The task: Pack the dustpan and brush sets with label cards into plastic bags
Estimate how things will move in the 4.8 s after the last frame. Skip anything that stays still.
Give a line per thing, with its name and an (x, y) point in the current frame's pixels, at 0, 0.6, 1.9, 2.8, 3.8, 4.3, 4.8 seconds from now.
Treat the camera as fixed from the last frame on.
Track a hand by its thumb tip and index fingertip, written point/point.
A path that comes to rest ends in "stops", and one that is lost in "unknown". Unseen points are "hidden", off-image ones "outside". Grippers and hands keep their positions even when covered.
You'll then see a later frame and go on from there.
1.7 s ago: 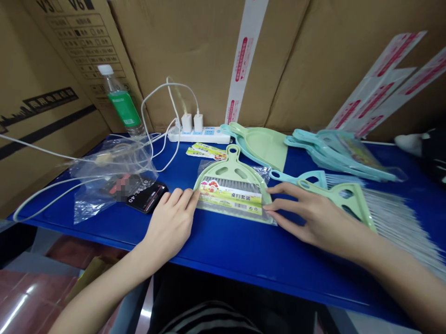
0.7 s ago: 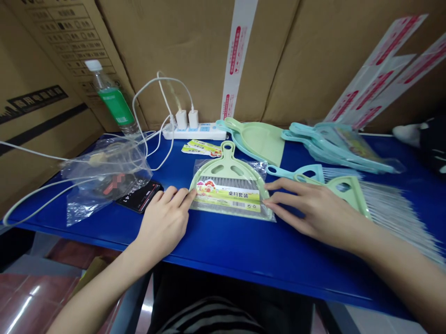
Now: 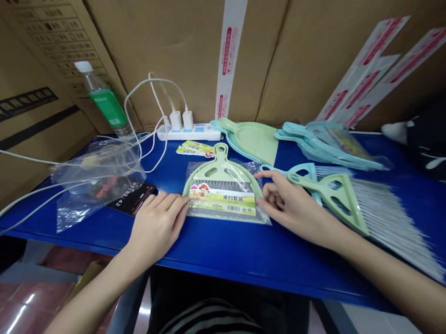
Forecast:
left hand: (185, 204)/(188, 202) (185, 204)/(190, 197) (185, 203)/(189, 200) (179, 207)/(182, 210) (178, 204)/(181, 207) (213, 221)/(222, 214) (208, 222)/(215, 211)
right hand: (255, 197)/(250, 183) (255, 207)/(260, 216) (261, 203)/(268, 206) (260, 202)/(264, 202) (256, 200)/(246, 181) (251, 207)/(231, 203) (247, 217)/(235, 211)

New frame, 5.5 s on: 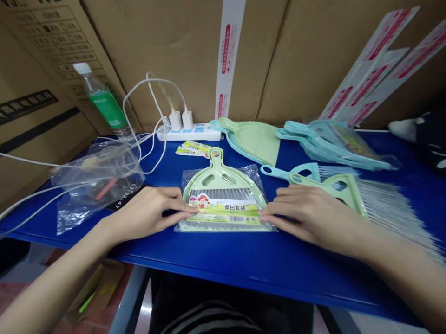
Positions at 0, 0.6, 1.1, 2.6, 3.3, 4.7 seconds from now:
left hand: (190, 213)/(198, 213) (190, 201)/(185, 204) (187, 199)/(187, 200) (194, 210)/(194, 216) (194, 207)/(191, 215) (199, 205)/(191, 211)
right hand: (261, 214)/(265, 223) (263, 211)/(273, 224) (263, 205)/(272, 220) (265, 224)/(269, 233) (265, 216)/(279, 233) (254, 209)/(264, 199)

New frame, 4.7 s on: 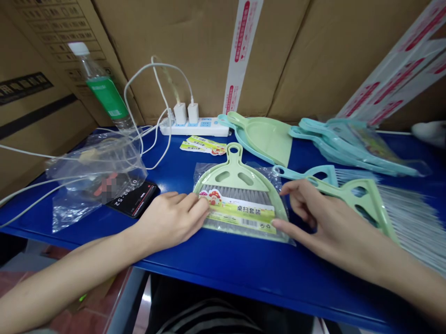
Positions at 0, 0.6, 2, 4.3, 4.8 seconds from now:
bagged green dustpan and brush set with label: (237, 197) (239, 183) (276, 212) hidden hidden
left hand: (207, 208)/(197, 213) (214, 228)/(207, 223) (198, 193)/(204, 175) (199, 200)/(208, 194) (198, 203)/(209, 197)
right hand: (269, 215)/(279, 203) (282, 190)/(286, 182) (285, 189)/(264, 186) unknown

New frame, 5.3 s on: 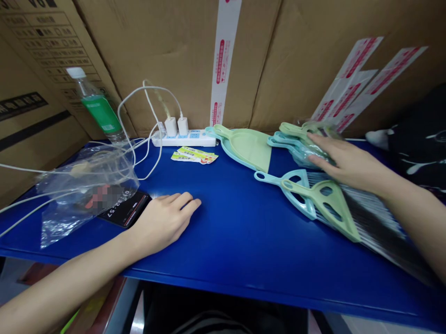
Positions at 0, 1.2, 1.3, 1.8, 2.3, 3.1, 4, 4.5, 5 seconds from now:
bagged green dustpan and brush set with label: hidden (316, 136) (324, 144) stops
green brush with gray bristles: (346, 210) (346, 210) (346, 210) (346, 210) (334, 220) (323, 203) (335, 212) (339, 208) (346, 212)
light blue brush: (309, 186) (309, 186) (309, 186) (309, 186) (302, 205) (306, 196) (313, 207) (323, 202) (323, 202)
left hand: (189, 210)/(198, 205) (189, 209)/(196, 207) (189, 210)/(197, 208) (191, 212)/(201, 213) (191, 213)/(200, 213) (191, 212)/(201, 212) (201, 206)/(205, 212) (242, 181)/(239, 185) (241, 159)/(242, 163)

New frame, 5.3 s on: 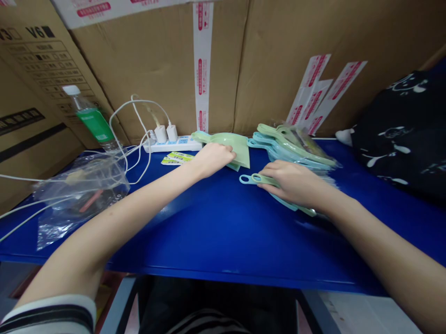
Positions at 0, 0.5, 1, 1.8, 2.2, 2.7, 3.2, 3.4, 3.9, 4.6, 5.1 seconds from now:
green dustpan: (232, 148) (211, 184) (210, 206) (209, 219) (208, 220) (209, 218) (215, 221) (216, 221) (222, 223) stops
green brush with gray bristles: (304, 201) (299, 199) (284, 195) (198, 213) (189, 212) (198, 210) (197, 213) (200, 213) stops
left hand: (222, 156)/(223, 161) (208, 208)/(208, 210) (211, 243)/(218, 237) (216, 253)/(223, 249) (216, 253)/(223, 250) (218, 251)/(223, 251) (185, 192)/(182, 194) (189, 194)/(182, 205) (196, 202)/(188, 209) stops
right hand: (257, 181)/(259, 185) (259, 176)/(263, 179) (251, 175)/(247, 166) (171, 207)/(175, 190) (170, 206)/(167, 189) (194, 223)/(181, 203) (196, 228)/(187, 197) (198, 231)/(184, 199) (202, 238)/(189, 196) stops

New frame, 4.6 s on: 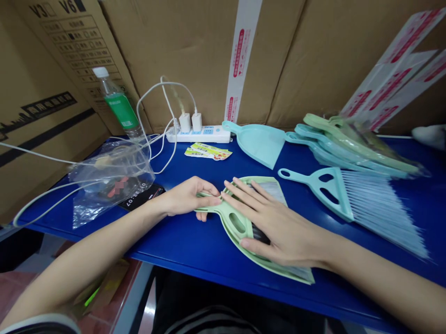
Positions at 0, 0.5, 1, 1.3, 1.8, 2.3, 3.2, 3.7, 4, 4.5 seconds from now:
green dustpan: (258, 229) (258, 229) (249, 222) (246, 219) (246, 217) (246, 217) (246, 217) (244, 216) stops
green brush with gray bristles: (254, 224) (255, 223) (246, 216) (244, 214) (244, 214) (244, 213) (244, 213) (242, 212) stops
left hand: (228, 204)/(219, 208) (227, 203)/(217, 208) (216, 198)/(208, 205) (215, 196)/(207, 204) (214, 195)/(205, 203) (214, 195)/(205, 203) (214, 195)/(205, 203) (211, 196)/(204, 203) (210, 196)/(201, 203) (208, 194)/(200, 203)
right hand: (235, 241)/(218, 194) (233, 243)/(216, 193) (238, 239)/(227, 189) (252, 235)/(238, 190) (268, 225)/(262, 215) (279, 214)/(287, 225) (267, 213)/(274, 220) (274, 208)/(287, 221) (273, 199)/(288, 212) (266, 202)/(283, 213)

